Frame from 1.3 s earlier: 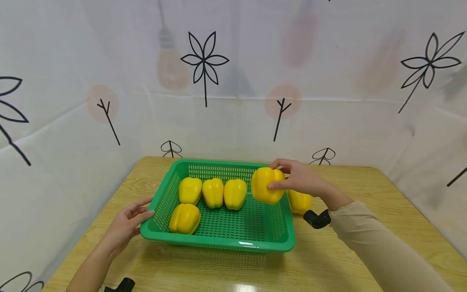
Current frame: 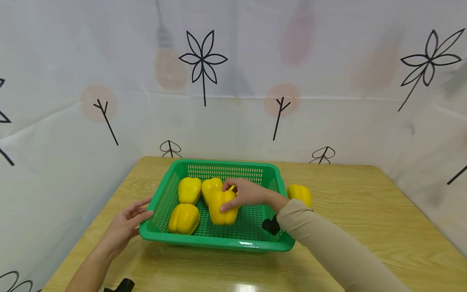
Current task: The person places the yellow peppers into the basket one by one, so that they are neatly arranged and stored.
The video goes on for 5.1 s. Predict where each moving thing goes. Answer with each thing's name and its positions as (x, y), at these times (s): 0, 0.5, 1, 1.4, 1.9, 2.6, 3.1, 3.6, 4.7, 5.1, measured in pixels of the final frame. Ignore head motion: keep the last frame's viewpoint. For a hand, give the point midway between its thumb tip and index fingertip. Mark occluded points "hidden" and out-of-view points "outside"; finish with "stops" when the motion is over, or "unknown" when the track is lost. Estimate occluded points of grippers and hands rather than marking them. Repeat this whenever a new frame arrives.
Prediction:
yellow bell pepper: (223, 208) (224, 224) (229, 225) (214, 221) stops
right hand: (228, 203) (228, 221) (238, 220) (226, 217) (225, 212) (237, 196) (256, 191) (274, 188) (302, 187) (305, 188)

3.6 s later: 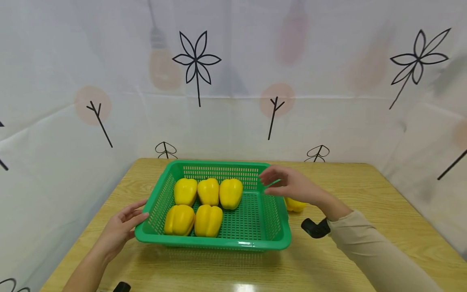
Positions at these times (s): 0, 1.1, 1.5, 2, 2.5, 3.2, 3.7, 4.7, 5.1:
yellow bell pepper: (295, 204) (295, 204) (295, 204) (295, 204) (294, 197) (295, 199) (297, 200) (302, 186) (295, 185)
right hand: (269, 187) (297, 186) (300, 186) (300, 188) (299, 194) (300, 198) (302, 198) (308, 185) (302, 185)

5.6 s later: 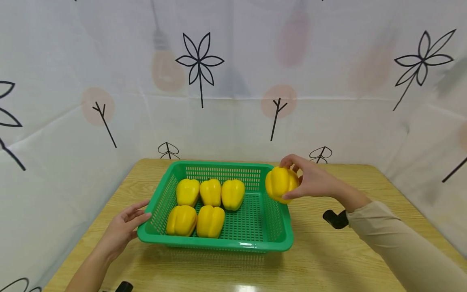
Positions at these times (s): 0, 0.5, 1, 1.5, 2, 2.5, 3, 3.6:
yellow bell pepper: (282, 185) (263, 186) (244, 187) (238, 202) (238, 216) (236, 222) stops
right hand: (289, 183) (269, 183) (249, 185) (240, 200) (240, 213) (242, 219) (243, 216) (247, 187)

